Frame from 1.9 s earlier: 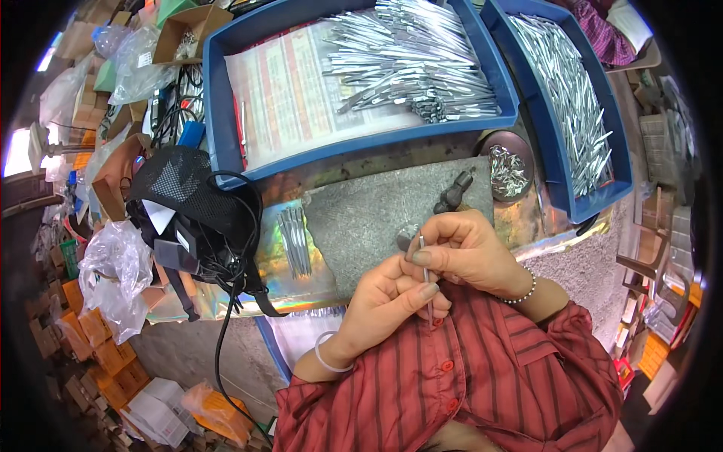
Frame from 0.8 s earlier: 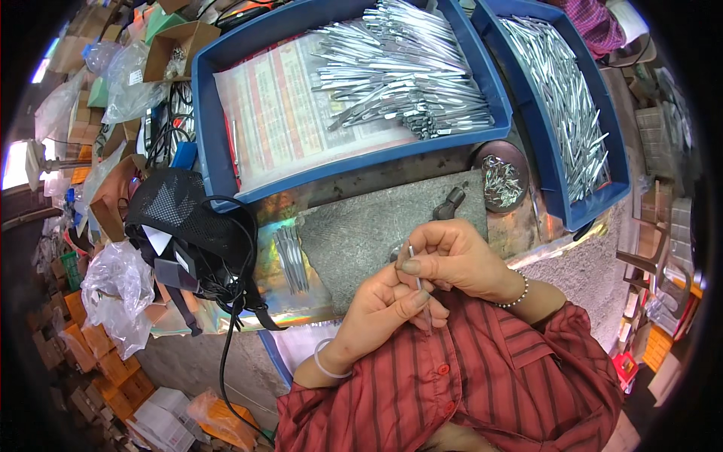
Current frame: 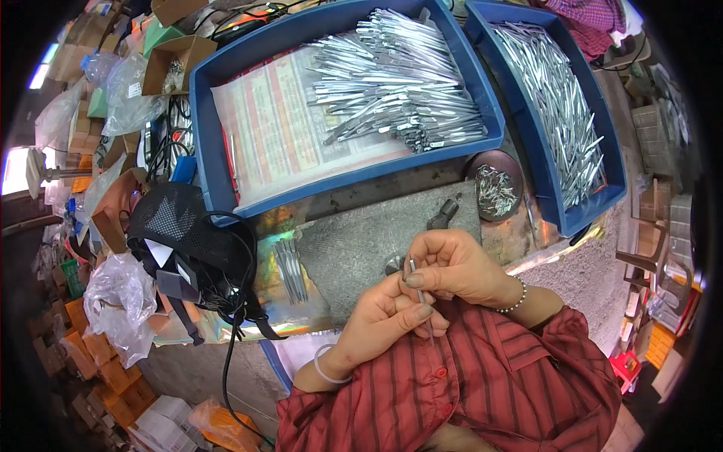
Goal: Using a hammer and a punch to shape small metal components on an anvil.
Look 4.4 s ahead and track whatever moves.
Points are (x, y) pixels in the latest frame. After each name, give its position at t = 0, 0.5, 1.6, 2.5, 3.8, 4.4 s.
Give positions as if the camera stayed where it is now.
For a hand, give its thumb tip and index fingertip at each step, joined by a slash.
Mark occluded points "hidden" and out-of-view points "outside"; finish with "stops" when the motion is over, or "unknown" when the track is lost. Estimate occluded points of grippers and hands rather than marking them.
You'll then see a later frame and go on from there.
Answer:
slim silver metal rod: (421, 297) (421, 297) (414, 307) (406, 309) stops
left hand: (424, 307)/(430, 295) (424, 306)/(428, 298) (415, 314)/(425, 305) (411, 321)/(421, 307) (422, 321)/(403, 308) (421, 318)/(405, 304)

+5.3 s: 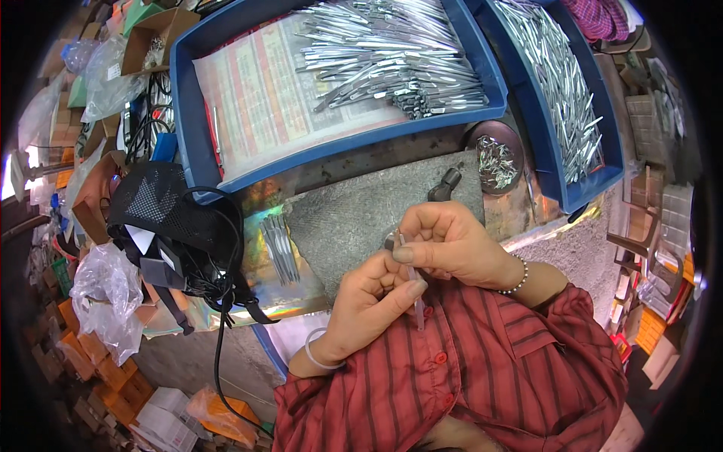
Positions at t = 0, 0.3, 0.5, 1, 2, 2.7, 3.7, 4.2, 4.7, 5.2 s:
ball-peen hammer with wooden handle: (445, 188) (445, 188) (445, 188) (445, 188) (445, 188) (445, 188) (445, 188) (451, 216) (451, 199) (492, 154)
slim silver metal rod: (412, 279) (412, 286) (411, 290) (401, 301) (284, 292) hidden hidden hidden hidden hidden
slim silver metal rod: hidden hidden hidden hidden hidden hidden hidden hidden (320, 257) (356, 262)
left hand: (416, 285)/(414, 275) (416, 290)/(417, 284) (413, 293)/(420, 289) (402, 301)/(412, 296) (278, 282)/(282, 273) (276, 264)/(254, 256) (318, 136)/(302, 111) (323, 98)/(308, 96) (284, 284)/(284, 281) (346, 273)/(343, 269)
right hand: (399, 254)/(406, 252) (398, 263)/(411, 254) (397, 268)/(409, 262) (387, 282)/(394, 271) (408, 279)/(399, 265) outside unknown

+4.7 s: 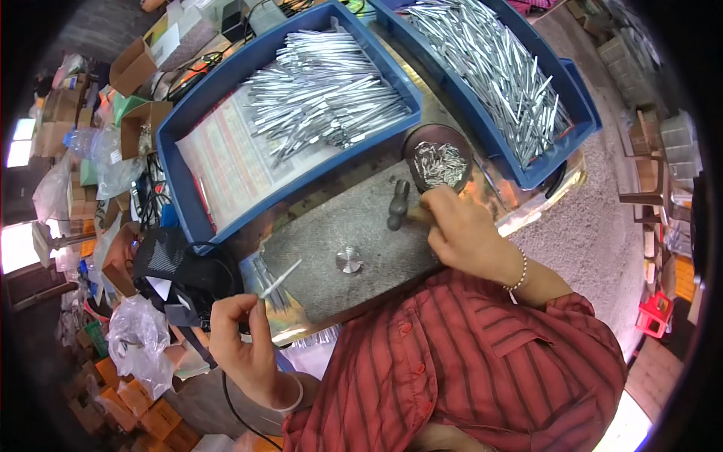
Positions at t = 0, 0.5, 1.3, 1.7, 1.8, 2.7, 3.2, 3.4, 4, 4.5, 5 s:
ball-peen hammer with wooden handle: (413, 211) (451, 157) (475, 150) (477, 153) (473, 163) (391, 231) (389, 230) (402, 211) (395, 230) (350, 244) (341, 241)
slim silver metal rod: (279, 280) (310, 281) (301, 285) (294, 289) (289, 290) (310, 277) (314, 279) (312, 275) (303, 277) (291, 283) (290, 286)
tiny metal tip insert: hidden hidden hidden hidden hidden (358, 285) (360, 278) (360, 273) (345, 267) (332, 276) hidden
left hand: (255, 303)/(253, 300) (304, 290)/(300, 288) (322, 274)/(319, 269) (315, 277)/(313, 272) (312, 280)/(312, 274) (330, 284)/(334, 274) (338, 282)/(339, 272) (332, 276)/(335, 267) (332, 272)/(331, 267) (322, 278)/(320, 274) (321, 275)/(317, 273)
right hand: (440, 227)/(433, 205) (457, 170)/(463, 160) (457, 159)/(456, 155) (456, 167)/(455, 159) (450, 182)/(449, 174) (371, 284)/(363, 268) (369, 269)/(364, 259) (382, 240)/(372, 241) (392, 258)/(380, 223) (358, 272)/(341, 242) (356, 270)/(334, 238)

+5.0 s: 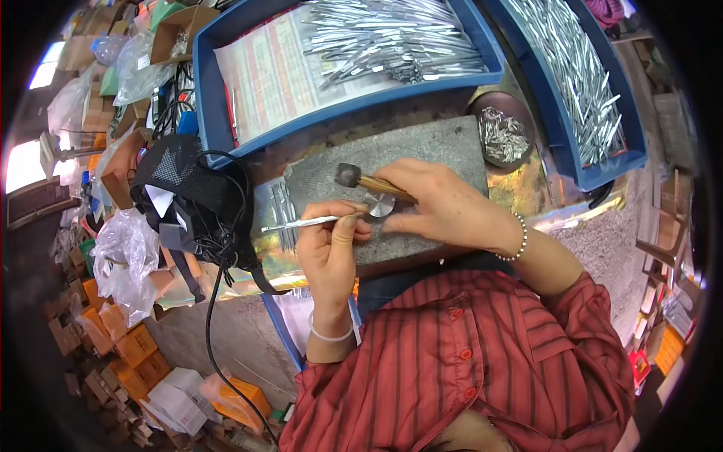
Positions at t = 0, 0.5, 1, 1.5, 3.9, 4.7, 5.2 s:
ball-peen hammer with wooden handle: (377, 185) (426, 150) (422, 155) (419, 154) (419, 284) hidden (457, 181)
slim silver metal rod: (313, 221) (328, 220) (335, 223) (338, 222) hidden hidden (281, 226)
left hand: (353, 215)/(348, 212) (363, 216)/(362, 212) (364, 217)/(364, 214) (365, 217)/(366, 215) (386, 219)/(384, 218) (383, 225)/(389, 220) (307, 236)/(324, 230)
right hand: (394, 218)/(378, 176) (418, 192)/(412, 170) (417, 197)/(410, 176) (416, 197)/(409, 176) (469, 299)/(448, 261) (546, 418)/(546, 400) (486, 217)/(482, 176)

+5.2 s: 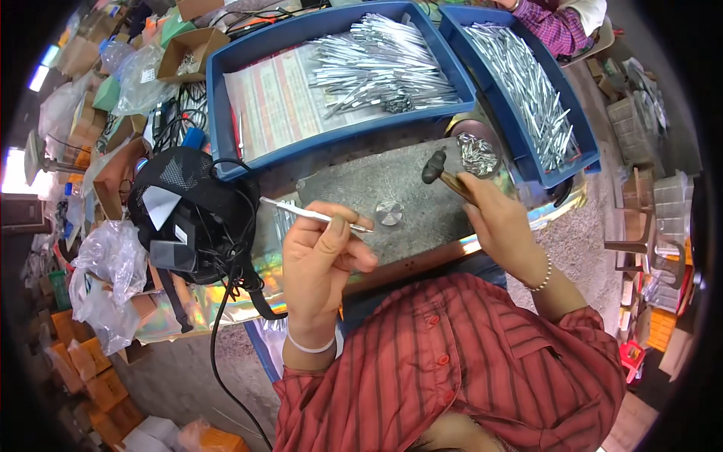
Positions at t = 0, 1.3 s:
slim silver metal rod: (313, 215) (405, 234)
left hand: (339, 221)/(351, 218) (410, 241)/(417, 244)
right hand: (474, 212)/(467, 177) (513, 226)/(514, 223)

